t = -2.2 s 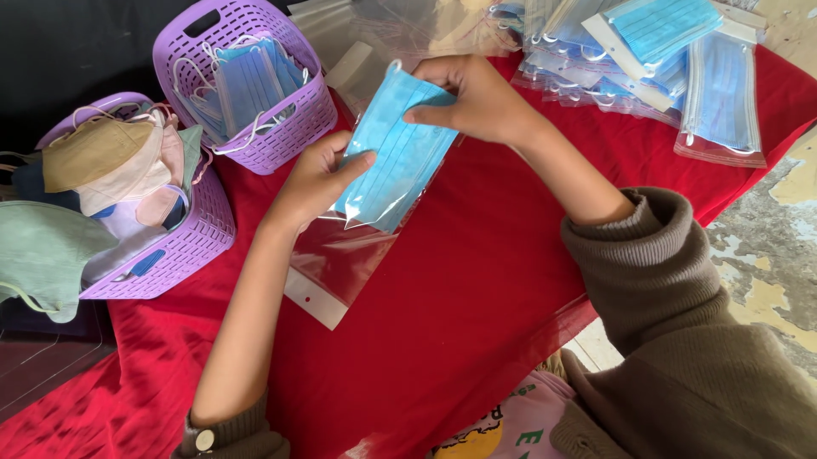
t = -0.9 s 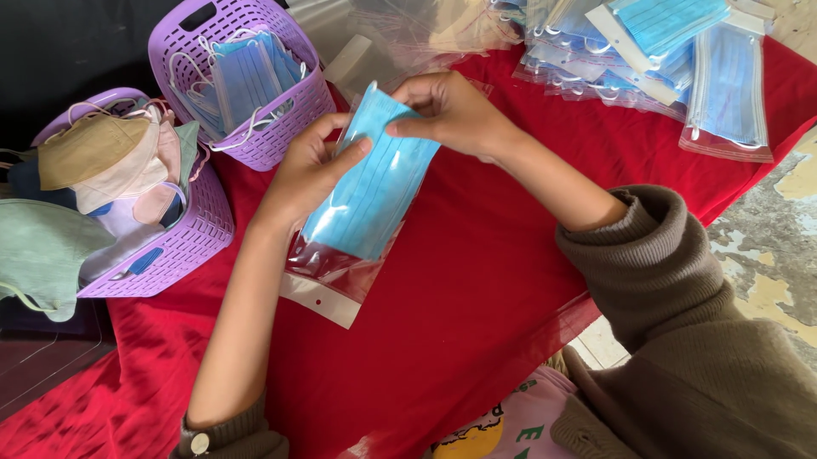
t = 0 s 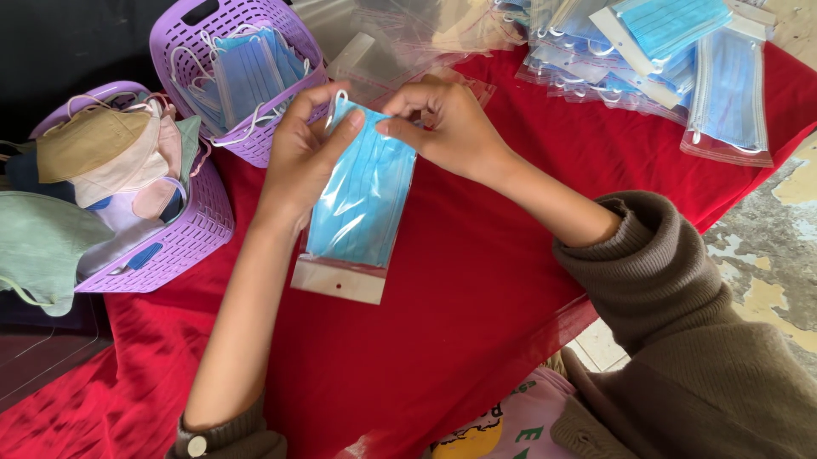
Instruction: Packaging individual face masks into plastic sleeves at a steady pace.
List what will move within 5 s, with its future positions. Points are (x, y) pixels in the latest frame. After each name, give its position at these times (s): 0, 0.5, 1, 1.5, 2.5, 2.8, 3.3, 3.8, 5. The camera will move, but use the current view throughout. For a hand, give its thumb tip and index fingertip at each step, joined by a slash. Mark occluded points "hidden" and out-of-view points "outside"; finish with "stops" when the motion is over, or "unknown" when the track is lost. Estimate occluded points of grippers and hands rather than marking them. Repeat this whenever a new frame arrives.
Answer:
bright blue face mask: (364, 185) (377, 134) (345, 81) (391, 39) outside (594, 3) stops
clear plastic sleeve with white header: (360, 198) (369, 147) (344, 97) (393, 55) (567, 2) (588, 10) stops
pale blue face mask: (246, 77) (246, 77) (246, 77) (246, 77) (246, 77) (246, 77) (246, 77) (249, 72) (413, 258)
left hand: (359, 117)/(349, 89) (349, 156)/(352, 146) (326, 118)/(323, 110) (348, 139)/(347, 116) (321, 121)/(323, 103) (256, 107)/(266, 92) (227, 87)/(216, 100) (245, 115)/(201, 96) (403, 168)/(381, 107)
right hand: (376, 125)/(378, 127) (416, 78)/(407, 84) (408, 120)/(396, 102) (422, 79)/(424, 85) (556, 9)/outside (451, 171)/(468, 175) (451, 187)/(472, 191) (450, 188)/(470, 191) (444, 110)/(435, 115)

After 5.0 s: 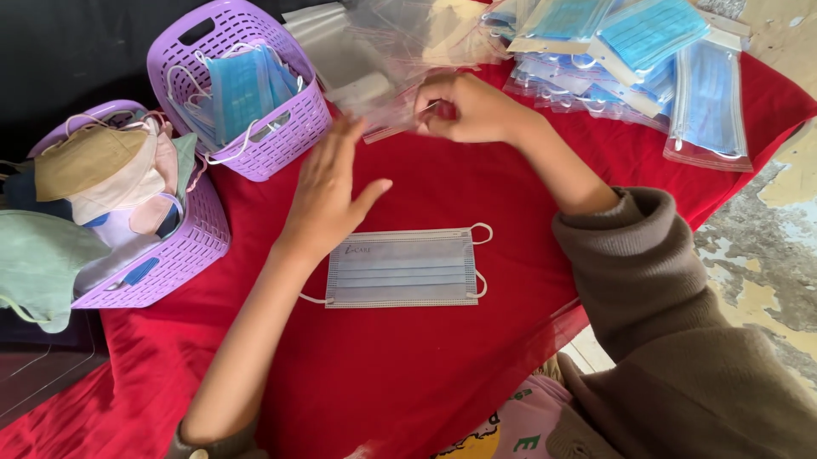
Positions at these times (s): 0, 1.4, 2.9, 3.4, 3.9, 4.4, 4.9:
pale blue face mask: (402, 268) (402, 268) (413, 232) (432, 214) (434, 207) (483, 142) (465, 172)
clear plastic sleeve with white header: (389, 110) (371, 251) (324, 252) (342, 247) (349, 235) (355, 259) (354, 263)
left hand: (389, 180)/(366, 122) (378, 204)/(391, 202) (335, 227)/(345, 221) (357, 217)/(362, 207) (359, 190)/(363, 189) (375, 210)/(375, 221) (382, 214)/(386, 220)
right hand: (429, 123)/(420, 128) (392, 199)/(365, 171) (380, 223)/(365, 201) (395, 217)/(381, 201) (392, 196)/(380, 176) (449, 125)/(444, 106) (421, 164)/(417, 147)

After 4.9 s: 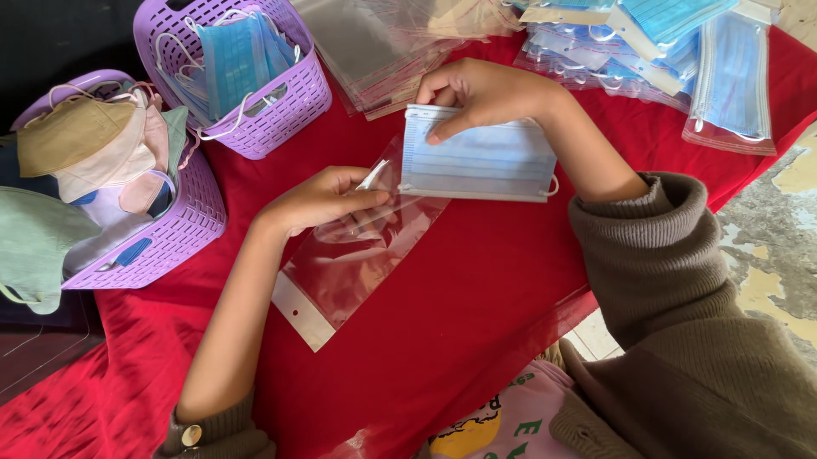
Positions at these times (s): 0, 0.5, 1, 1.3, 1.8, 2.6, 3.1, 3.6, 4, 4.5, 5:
pale blue face mask: (477, 154) (454, 164) (465, 181) (464, 186) (445, 191) (413, 166) (398, 162) (378, 168) (370, 187) (369, 192) (362, 191)
clear plastic sleeve with white header: (357, 249) (354, 254) (350, 254) (347, 257) (348, 261) (357, 234) (361, 226) (355, 223) (354, 221) (356, 219) (355, 214)
left hand: (387, 198)/(391, 204) (384, 194)/(389, 200) (394, 190)/(405, 186) (389, 193)/(399, 189) (387, 199)/(396, 192) (379, 179)/(386, 181) (372, 165)/(387, 151) (363, 158)/(377, 149) (367, 156)/(380, 151) (367, 151)/(377, 147) (362, 144)/(369, 136)
right hand: (429, 145)/(425, 127) (406, 153)/(404, 124) (403, 157)/(400, 149) (401, 179)/(390, 154) (407, 173)/(372, 143) (418, 98)/(412, 71) (411, 115)/(420, 105) (387, 117)/(390, 109) (385, 129)/(385, 118) (390, 139)/(387, 139) (378, 144)/(380, 120)

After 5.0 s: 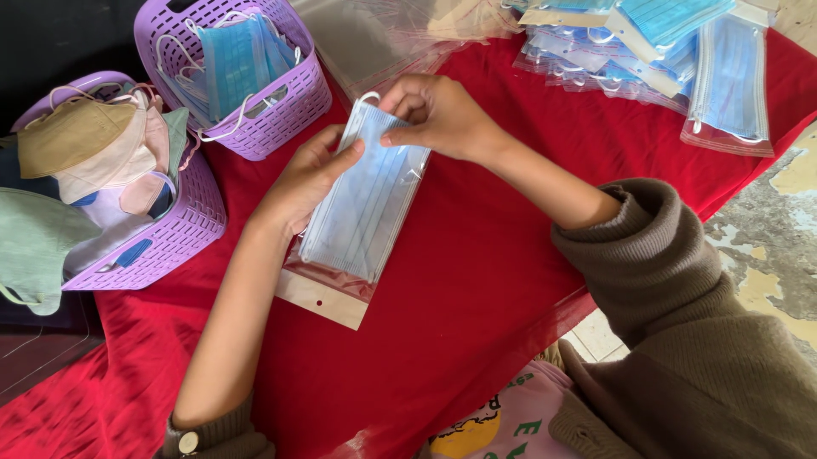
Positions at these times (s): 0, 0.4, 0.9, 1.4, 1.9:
pale blue face mask: (363, 191) (355, 200) (390, 169) (409, 178) (432, 143)
clear plastic sleeve with white header: (355, 214) (349, 214) (381, 178) (398, 183) (421, 146)
left hand: (362, 144)/(369, 137) (354, 142)/(360, 125) (407, 180)/(382, 133) (416, 204)/(406, 146) (378, 177)/(376, 141)
right hand: (378, 145)/(381, 120) (383, 133)/(377, 128) (410, 136)/(386, 110) (422, 147)/(410, 133) (461, 105)/(458, 97)

